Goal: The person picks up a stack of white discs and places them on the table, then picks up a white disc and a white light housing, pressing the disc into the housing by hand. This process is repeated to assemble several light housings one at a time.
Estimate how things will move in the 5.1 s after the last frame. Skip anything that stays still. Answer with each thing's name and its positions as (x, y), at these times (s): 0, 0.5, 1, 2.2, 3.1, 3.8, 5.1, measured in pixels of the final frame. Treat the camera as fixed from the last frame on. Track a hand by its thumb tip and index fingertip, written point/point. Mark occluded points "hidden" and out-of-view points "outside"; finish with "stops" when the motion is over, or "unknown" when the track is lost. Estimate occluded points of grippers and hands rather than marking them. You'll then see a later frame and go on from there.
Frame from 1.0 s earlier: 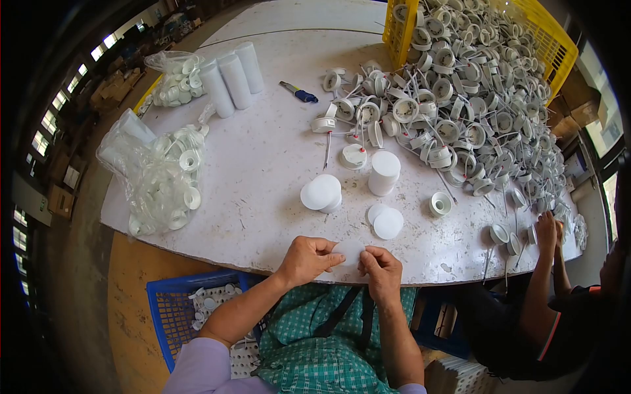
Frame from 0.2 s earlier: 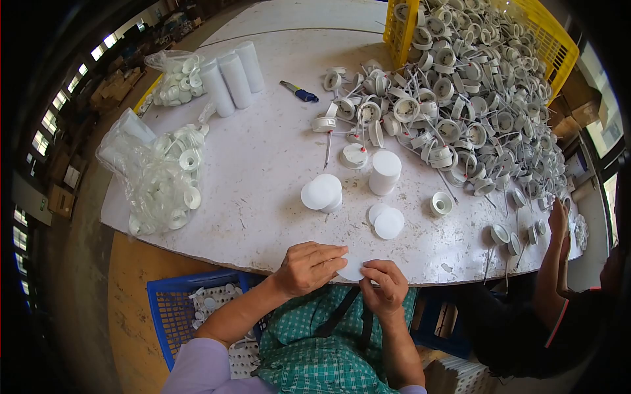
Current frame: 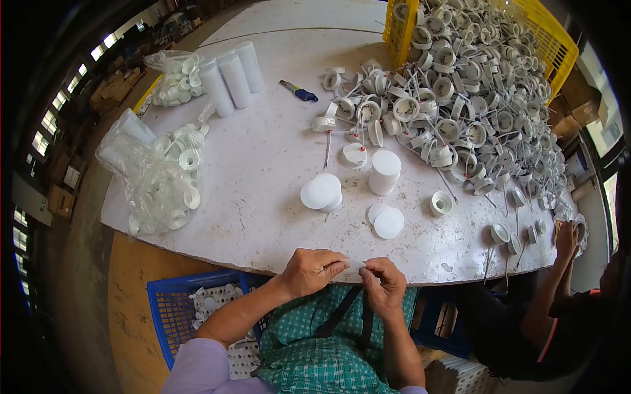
thin white disc: (355, 265) (388, 225) (388, 221) (387, 222) (387, 222) (387, 222) hidden
thin white disc: (317, 194) (317, 194) (317, 194) (322, 189) (353, 259) (354, 263) (387, 220)
left hand: (343, 268)/(346, 257) (365, 251)/(361, 223) (377, 237)/(374, 207) (305, 208)/(310, 192) (354, 264)/(358, 264) (355, 264)/(352, 269) (347, 262)/(346, 260)
right hand: (361, 274)/(364, 267) (401, 229)/(402, 225) (389, 240)/(405, 211) (387, 242)/(400, 219) (366, 261)/(363, 264) (367, 265)/(364, 265) (395, 235)/(394, 231)

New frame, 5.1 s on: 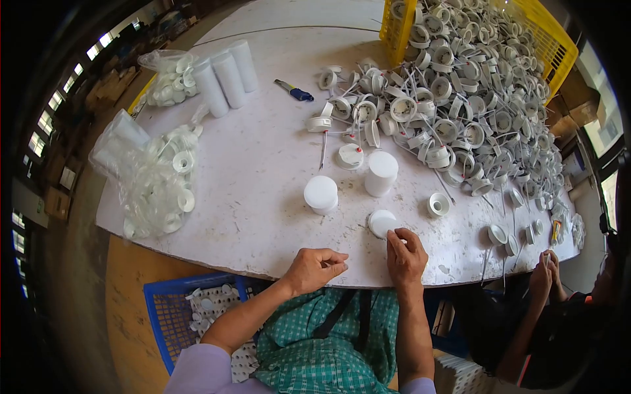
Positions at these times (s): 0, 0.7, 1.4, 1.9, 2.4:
thin white disc: (320, 191) (321, 192) (344, 267) (353, 270) (355, 268)
left hand: (343, 266)/(343, 263) (301, 205)/(313, 190) (345, 267)/(344, 270) (350, 274)/(356, 275) (355, 269)/(361, 270)
right hand: (392, 238)/(391, 234) (392, 253)/(391, 242) (359, 266)/(357, 261) (368, 268)/(362, 270) (367, 269)/(364, 269)

